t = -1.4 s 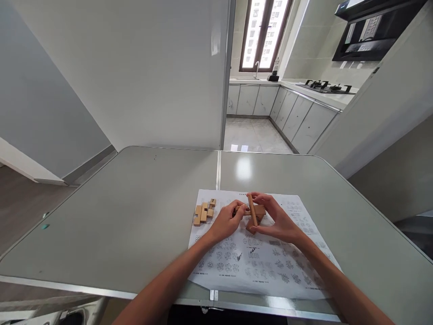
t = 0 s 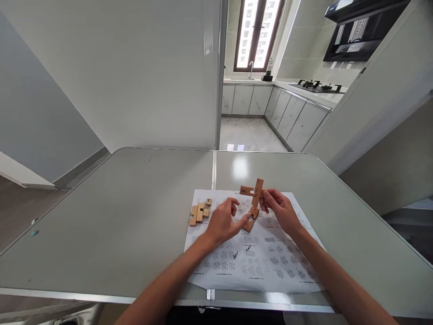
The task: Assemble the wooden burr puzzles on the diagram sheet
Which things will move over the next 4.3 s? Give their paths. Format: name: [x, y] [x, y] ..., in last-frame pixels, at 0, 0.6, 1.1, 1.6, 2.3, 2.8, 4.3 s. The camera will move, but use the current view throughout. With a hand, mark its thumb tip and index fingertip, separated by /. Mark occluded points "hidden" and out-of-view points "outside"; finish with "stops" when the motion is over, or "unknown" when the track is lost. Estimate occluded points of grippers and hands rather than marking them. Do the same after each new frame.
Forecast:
dark wooden slotted slat: [252, 192] [254, 189] [250, 190] [245, 198] [243, 197] [243, 196] [244, 201]
dark wooden notched slat: [257, 192] [261, 188] [256, 192] [246, 193] [248, 194] [245, 193] [244, 197]
dark wooden slotted slat: [250, 220] [254, 219] [249, 197] [245, 195] [245, 199] [243, 198] [247, 208]
left hand: [249, 214]/[240, 207] [252, 223]/[246, 225] [244, 202]/[247, 208] [240, 197]/[236, 194] [243, 200]/[234, 199] [239, 197]/[230, 198] [252, 218]/[232, 189]
right hand: [266, 192]/[261, 199] [269, 190]/[265, 194] [259, 197]/[261, 200] [251, 206]/[252, 208] [252, 207]/[252, 208] [252, 207]/[251, 208] [256, 203]/[256, 208]

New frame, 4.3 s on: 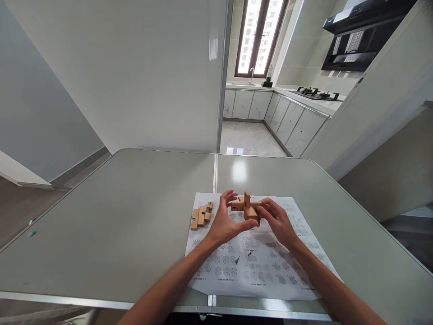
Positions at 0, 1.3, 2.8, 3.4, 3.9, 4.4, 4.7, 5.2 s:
dark wooden slotted slat: [246, 205] [245, 207] [285, 191] stops
dark wooden notched slat: [247, 200] [244, 201] [284, 189] stops
dark wooden slotted slat: [250, 212] [247, 212] [285, 195] stops
light wooden notched block: [195, 218] [195, 218] [195, 218] [195, 218] [191, 218] [196, 217] [218, 218] [230, 214]
light wooden notched block: [202, 216] [202, 216] [202, 216] [202, 216] [199, 218] [203, 217] [226, 218] [243, 223]
light wooden deep-notched block: [208, 211] [208, 211] [208, 211] [208, 211] [210, 212] [237, 209] [240, 206] [249, 199]
left hand: [255, 222]/[235, 192] [253, 219]/[240, 195] [248, 214]/[246, 209] [205, 234]/[203, 202] [199, 231]/[199, 203] [204, 229]/[203, 202] [225, 233]/[226, 203] [236, 223]/[235, 205]
right hand: [259, 207]/[258, 211] [259, 206]/[259, 211] [296, 189]/[297, 193] [238, 208]/[236, 207] [211, 221]/[209, 205] [237, 217]/[238, 202] [241, 214]/[241, 201] [249, 205]/[250, 193]

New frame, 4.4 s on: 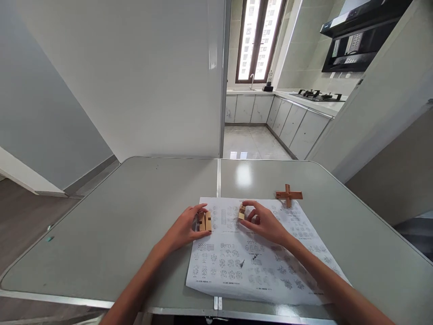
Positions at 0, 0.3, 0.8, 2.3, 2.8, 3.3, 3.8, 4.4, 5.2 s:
light wooden notched block: [202, 221] [223, 222] [234, 218] [238, 209] [240, 206] [244, 204] [245, 205] [240, 211] [240, 210]
light wooden notched block: [208, 221] [230, 222] [246, 227] stops
light wooden deep-notched block: [242, 213] [245, 210] [253, 203] [245, 205] [243, 210] [240, 209] [239, 208] [249, 213] [249, 212]
left hand: [209, 233]/[208, 207] [230, 237]/[230, 207] [241, 226]/[239, 209] [240, 210]/[244, 215] [242, 214]/[244, 220] [240, 210]/[245, 218] [240, 209]/[242, 220] [247, 215]/[241, 222] [245, 215]/[245, 209]
right hand: [242, 221]/[242, 206] [245, 218]/[245, 205] [253, 209]/[254, 197] [257, 207]/[243, 204] [247, 217]/[248, 213] [248, 217]/[246, 218] [247, 218]/[245, 220] [252, 215]/[252, 218] [251, 215]/[256, 223]

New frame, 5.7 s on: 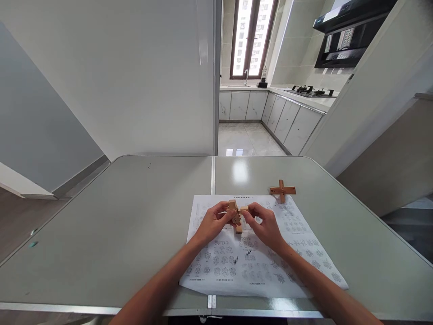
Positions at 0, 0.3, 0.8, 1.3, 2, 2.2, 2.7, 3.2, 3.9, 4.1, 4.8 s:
light wooden notched block: [232, 209] [233, 209] [227, 206] [227, 206] [234, 211] [235, 212] [236, 213] [238, 217] stops
light wooden notched block: [238, 225] [238, 225] [237, 222] [247, 206] [244, 213] [241, 217] [242, 221] [243, 223] [238, 224] stops
light wooden deep-notched block: [242, 209] [242, 209] [235, 206] [235, 209] [236, 220] [235, 221] [235, 223] [237, 228] [233, 229] [234, 229] [240, 229]
left hand: [236, 211]/[237, 208] [237, 210]/[238, 210] [230, 205]/[232, 205] [229, 205]/[231, 206] [232, 208]/[233, 207] [232, 209]/[233, 208] [231, 209]/[233, 207] [236, 215]/[237, 211] [238, 216]/[239, 213] [237, 215]/[239, 213] [249, 242]/[246, 212]
right hand: [243, 212]/[248, 220] [244, 211]/[247, 218] [237, 232]/[235, 210] [245, 213]/[240, 198] [248, 209]/[234, 218] [245, 214]/[237, 215] [243, 224]/[233, 213] [243, 229]/[233, 217] [239, 225]/[235, 222] [239, 225]/[234, 220] [244, 217]/[236, 216]

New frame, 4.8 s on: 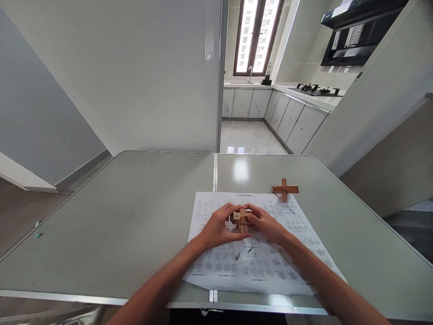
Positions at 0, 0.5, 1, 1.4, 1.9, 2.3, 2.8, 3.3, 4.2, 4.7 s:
light wooden notched block: [240, 217] [236, 214] [240, 206] [265, 187] stops
light wooden notched block: [243, 223] [241, 217] [242, 210] [267, 189] stops
light wooden deep-notched block: [242, 226] [239, 217] [241, 204] [265, 187] stops
left hand: [251, 238]/[248, 209] [248, 229]/[243, 205] [245, 223]/[234, 194] [240, 216]/[235, 204] [236, 215]/[237, 213] [215, 202]/[216, 197] [206, 197]/[202, 189] [205, 197]/[202, 190] [196, 198]/[193, 189] [199, 199]/[197, 187]
right hand: [246, 214]/[238, 213] [246, 209]/[243, 217] [251, 199]/[252, 215] [262, 190]/[266, 198] [253, 195]/[254, 205] [249, 199]/[250, 209] stops

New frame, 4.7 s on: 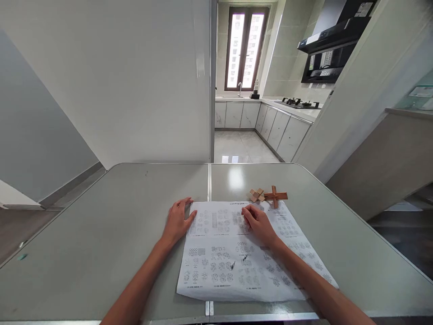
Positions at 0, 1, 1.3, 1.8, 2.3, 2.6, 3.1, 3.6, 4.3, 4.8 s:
dark wooden slotted slat: [276, 196] [276, 194] [275, 193] [275, 192] [257, 197] [236, 213] [228, 230] [223, 224] [223, 225] [221, 228]
dark wooden notched slat: [275, 195] [275, 191] [274, 190] [273, 188] [261, 191] [236, 209] [225, 228] [222, 223] [221, 223] [226, 227]
dark wooden slotted slat: [275, 200] [276, 199] [275, 198] [274, 196] [259, 195] [235, 216] [226, 232] [224, 229] stops
left hand: [195, 210]/[193, 198] [194, 208]/[192, 199] [194, 208]/[192, 200] [194, 208]/[192, 200] [197, 210]/[197, 200] [221, 233]/[219, 209] [234, 257]/[229, 213] [231, 244]/[223, 213] stops
right hand: [243, 208]/[245, 218] [279, 190]/[274, 199] [274, 190]/[268, 192] [274, 189]/[270, 195] [250, 202]/[253, 213] [236, 223]/[233, 220] [230, 237]/[227, 237] [234, 226]/[230, 224] stops

